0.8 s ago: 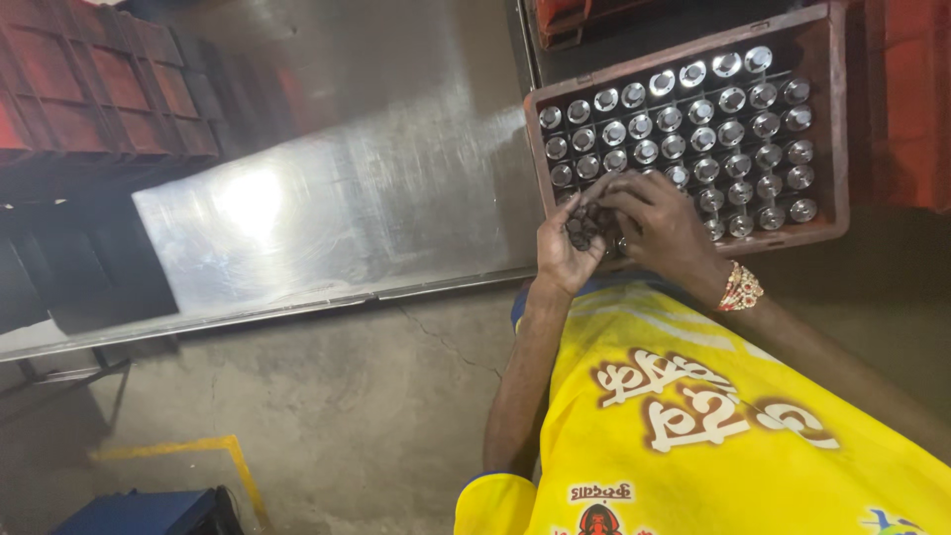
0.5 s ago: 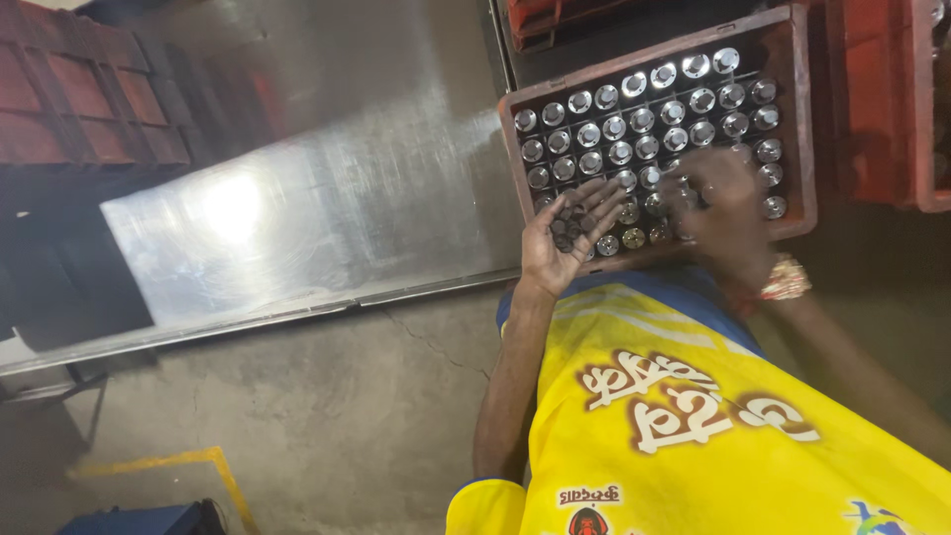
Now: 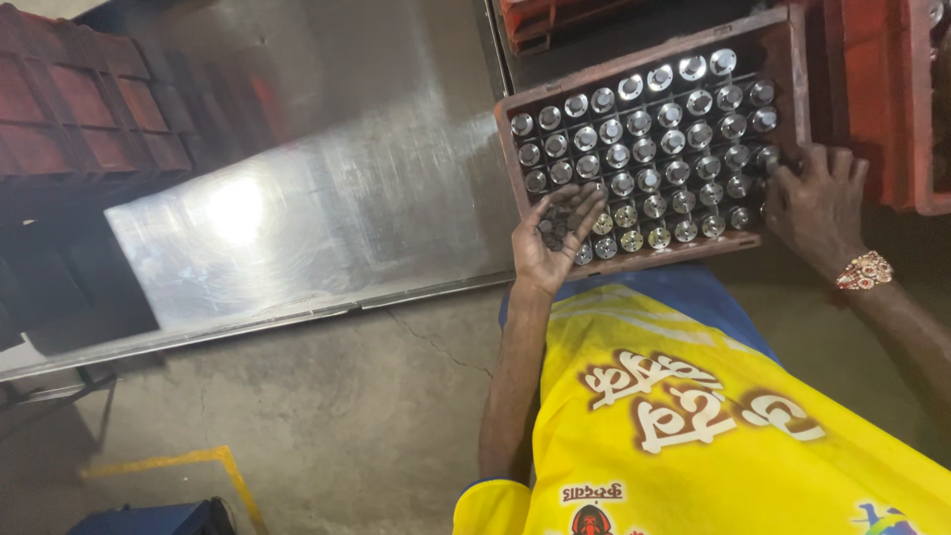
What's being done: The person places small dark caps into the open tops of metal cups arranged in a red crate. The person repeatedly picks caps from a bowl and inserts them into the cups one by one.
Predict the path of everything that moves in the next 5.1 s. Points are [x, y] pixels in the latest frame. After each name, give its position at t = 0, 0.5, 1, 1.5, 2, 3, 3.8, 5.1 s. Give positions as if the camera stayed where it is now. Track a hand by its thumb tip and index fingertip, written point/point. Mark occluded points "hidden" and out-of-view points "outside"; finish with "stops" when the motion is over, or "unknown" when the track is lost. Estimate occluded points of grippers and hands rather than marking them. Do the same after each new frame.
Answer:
handful of small dark caps: [556, 227] [558, 228] [521, 227] [514, 225] [524, 229] [523, 222] [547, 229] [546, 230]
left hand: [545, 197]/[575, 188] [546, 201]/[581, 181] [506, 204]/[534, 185] [497, 207]/[524, 184] [502, 208]/[533, 178] [505, 202]/[532, 182] [535, 203]/[558, 190] [535, 206]/[568, 190]
right hand: [771, 189]/[776, 165] [580, 238]/[575, 215] [590, 232]/[584, 213] [575, 274]/[567, 241] [551, 235]/[541, 218] [602, 271]/[599, 240] [565, 237]/[564, 222] [624, 217]/[620, 206]

